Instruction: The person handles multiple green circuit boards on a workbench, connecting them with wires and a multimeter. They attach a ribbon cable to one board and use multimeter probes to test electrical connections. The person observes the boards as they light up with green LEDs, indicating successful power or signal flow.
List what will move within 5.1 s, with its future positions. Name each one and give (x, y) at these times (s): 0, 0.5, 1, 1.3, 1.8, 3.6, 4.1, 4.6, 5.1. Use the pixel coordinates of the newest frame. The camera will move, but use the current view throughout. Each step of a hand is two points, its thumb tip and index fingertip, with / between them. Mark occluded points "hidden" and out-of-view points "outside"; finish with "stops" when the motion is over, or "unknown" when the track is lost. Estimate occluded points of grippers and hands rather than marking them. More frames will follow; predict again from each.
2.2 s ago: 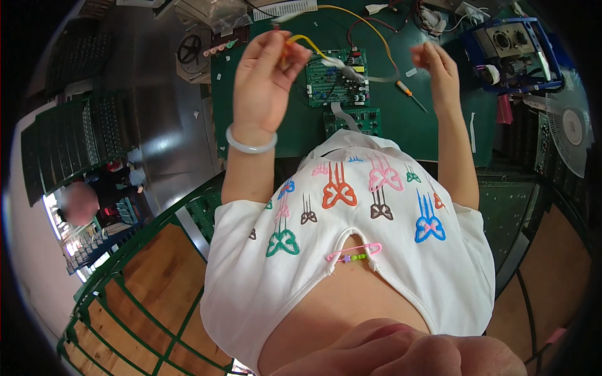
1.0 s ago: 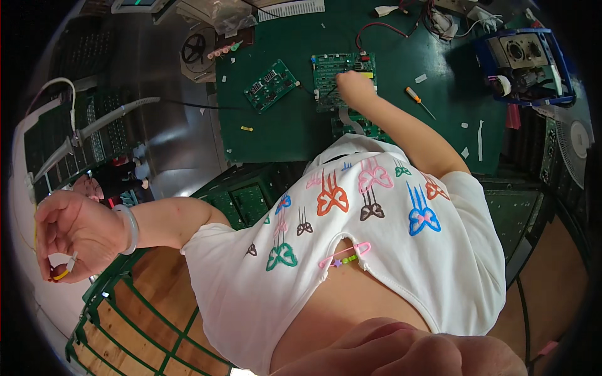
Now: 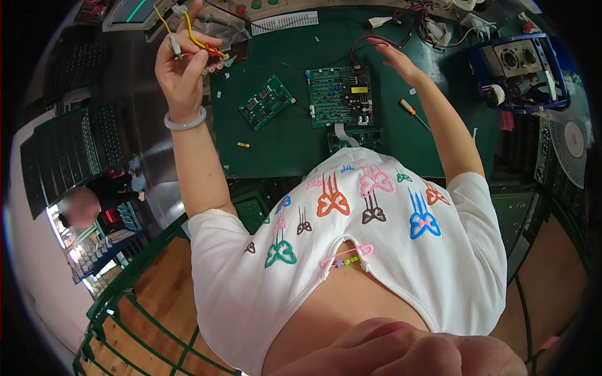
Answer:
yellow and orange wire harness with gray probe: (189, 30) (266, 14) (265, 29) (236, 37) (229, 61) (262, 51) (317, 55) (315, 54) (308, 53)
red and black power cable: (363, 38) (363, 38) (363, 38) (363, 38) (367, 41) (372, 30) (399, 19) (388, 67) (386, 62)
left hand: (204, 48)/(200, 47) (273, 32)/(276, 18) (263, 38)/(262, 37) (224, 58)/(221, 56) (217, 88)/(213, 85) (269, 68)/(266, 65) (313, 66)/(311, 62) (317, 65)/(319, 62) (316, 69)/(310, 64)
right hand: (382, 46)/(372, 43) (380, 38)/(383, 32) (384, 69)/(384, 67) (369, 73)/(369, 70) (357, 69)/(359, 63) (345, 47)/(349, 44) (373, 29)/(380, 29) (364, 69)/(365, 69) (363, 66)/(363, 67)

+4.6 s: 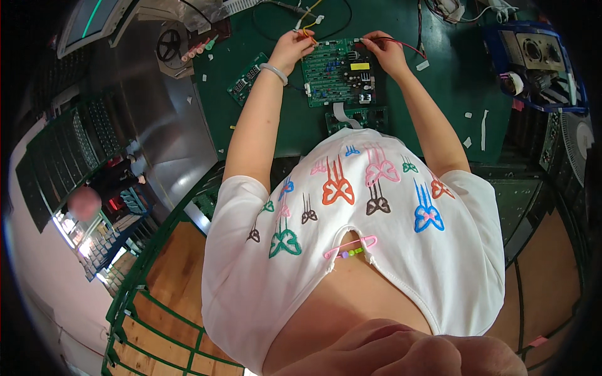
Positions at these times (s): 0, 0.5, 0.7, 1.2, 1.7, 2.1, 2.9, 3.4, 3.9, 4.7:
yellow and orange wire harness with gray probe: (308, 25) (300, 24) (301, 24) (300, 30) (311, 36) (311, 38) (306, 41) (314, 39) (319, 37) (322, 33)
red and black power cable: (393, 40) (391, 34) (391, 34) (392, 32) (387, 34) (384, 31) (387, 30) stops
left hand: (310, 38)/(313, 34) (310, 41)/(302, 36) (312, 42)/(304, 36) (310, 42)/(304, 36) (320, 40)/(313, 36) (320, 42)/(314, 39) (319, 48)/(313, 44) (324, 45)/(319, 40) stops

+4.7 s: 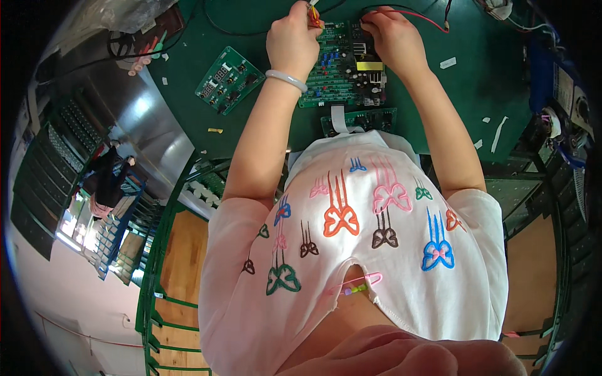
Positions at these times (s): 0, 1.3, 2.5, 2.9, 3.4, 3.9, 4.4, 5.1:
red and black power cable: (416, 14) (356, 8) (356, 8) (356, 8) (356, 8) (356, 8) hidden hidden
green display circuit board: (358, 121) (357, 118) (339, 122) (337, 121) (341, 126) (343, 150) (341, 151) (339, 163)
gray ribbon cable: (339, 119) (339, 119) (339, 119) (339, 119) (343, 121) (355, 136) (348, 120) (343, 131)
left hand: (318, 25)/(315, 18) (321, 132)/(309, 115) (318, 137)/(301, 116) (324, 135)/(296, 115) (323, 129)/(306, 112) (319, 134)/(316, 126) (313, 144)/(309, 128) (327, 168)/(307, 141)
right hand: (370, 26)/(368, 19) (391, 122)/(398, 110) (432, 88)/(435, 80) (393, 131)/(393, 123) (348, 139)/(357, 130) (368, 151)/(366, 138) (348, 142)/(346, 130) (340, 148)/(338, 136)

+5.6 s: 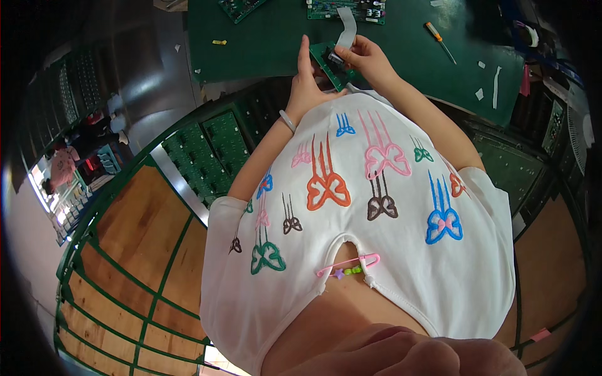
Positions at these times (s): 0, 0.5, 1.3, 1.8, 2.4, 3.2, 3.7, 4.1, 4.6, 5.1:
green display circuit board: (335, 64) (339, 62) (343, 57) (347, 53) (346, 55) (343, 57) (308, 54) (316, 48) (319, 69) (319, 69)
gray ribbon cable: (348, 28) (356, 26) (358, 25) (361, 23) (361, 23) (359, 27) (327, 27) (341, 32) stops
left hand: (347, 92)/(304, 40) (353, 85)/(317, 34) (362, 84)/(330, 30) (364, 82)/(334, 29) (362, 83)/(331, 26) (360, 80)/(328, 26) (281, 38)/(290, 42) (285, 32)/(296, 36) outside unknown
right hand: (338, 48)/(340, 47) (346, 45)/(353, 45) (353, 47)/(367, 52) (356, 43)/(372, 49) (353, 47)/(371, 53) (346, 48)/(362, 52) (361, 42)/(361, 35) (347, 47)/(356, 45) (401, 25)/(401, 21) (409, 61)/(409, 55)

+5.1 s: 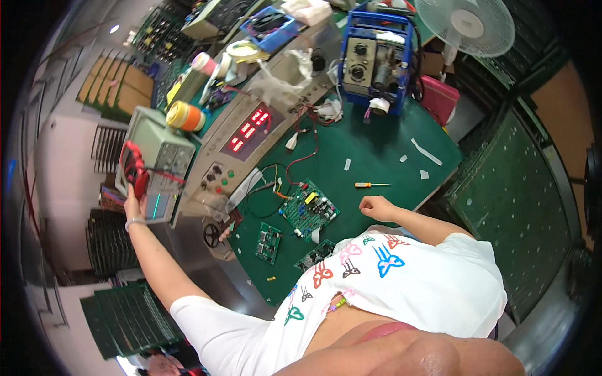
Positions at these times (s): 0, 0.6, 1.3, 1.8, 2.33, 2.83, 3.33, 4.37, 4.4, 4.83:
red multimeter: (135, 174) (133, 172) (196, 180) (268, 212) (269, 220) (301, 222) (323, 246) (256, 176) stops
red and black multimeter probes with leads: (169, 177) (173, 164) (257, 215) (329, 175) (393, 119) (426, 112) (405, 84) (465, 86) (462, 85) (448, 93)
left hand: (131, 183)/(137, 185) (127, 174)/(133, 175) (191, 214)/(194, 203) (267, 243)/(259, 236) (281, 252)/(264, 227) (306, 254)/(294, 225) (305, 278)/(313, 242) (267, 188)/(258, 181) (267, 185)/(258, 179) (266, 185)/(252, 180)
right hand: (364, 211)/(363, 208) (365, 206)/(364, 204) (259, 203)/(242, 168) (244, 184)/(258, 190) (334, 94)/(340, 104) (367, 73)/(369, 90) (365, 49)/(358, 56) (423, 44)/(417, 47) (420, 43)/(414, 45) (390, 57)/(387, 60)

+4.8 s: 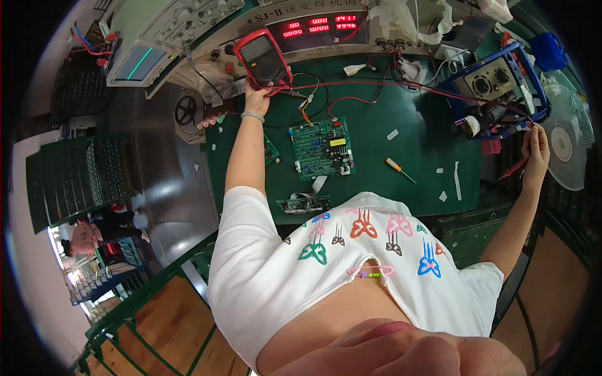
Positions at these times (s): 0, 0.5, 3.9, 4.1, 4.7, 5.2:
red multimeter: (263, 62) (269, 72) (255, 75) (256, 77) (267, 72) (274, 68)
red and black multimeter probes with leads: (515, 167) (511, 165) (559, 170) stops
left hand: (271, 87)/(255, 70) (276, 97)/(260, 81) (262, 89)/(245, 80) (262, 93)/(250, 84) (269, 89)/(259, 81) (274, 84)/(264, 75)

